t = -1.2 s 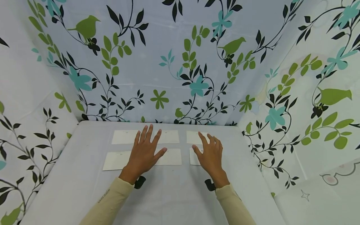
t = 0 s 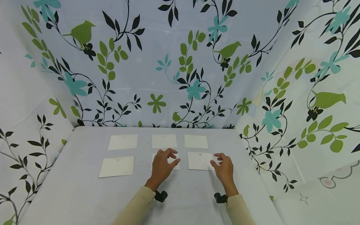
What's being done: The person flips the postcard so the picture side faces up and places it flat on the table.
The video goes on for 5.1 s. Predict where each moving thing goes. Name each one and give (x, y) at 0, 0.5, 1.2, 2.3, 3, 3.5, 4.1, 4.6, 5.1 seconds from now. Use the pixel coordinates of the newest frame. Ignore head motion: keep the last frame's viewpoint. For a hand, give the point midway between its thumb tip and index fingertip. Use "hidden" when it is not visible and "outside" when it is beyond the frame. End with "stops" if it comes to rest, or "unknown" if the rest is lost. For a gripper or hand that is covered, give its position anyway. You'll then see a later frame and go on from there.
left hand: (176, 156) (181, 159) (184, 161) (186, 162) (185, 160) (184, 157) (185, 157) stops

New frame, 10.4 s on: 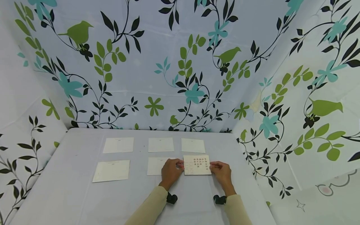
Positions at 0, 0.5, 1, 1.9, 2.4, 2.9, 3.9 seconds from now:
left hand: (181, 165) (181, 166) (181, 166) (181, 164) (180, 163) (178, 162) (172, 162)
right hand: (207, 165) (207, 166) (207, 166) (205, 163) (202, 160) (198, 159) (189, 159)

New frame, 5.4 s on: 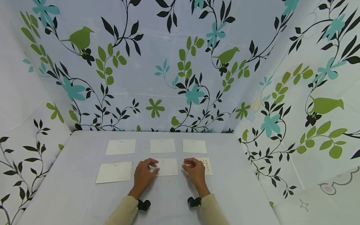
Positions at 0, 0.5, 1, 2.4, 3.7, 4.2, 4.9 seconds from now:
left hand: (155, 166) (150, 166) (147, 167) (148, 168) (148, 168) (147, 167) (146, 165)
right hand: (181, 163) (178, 164) stops

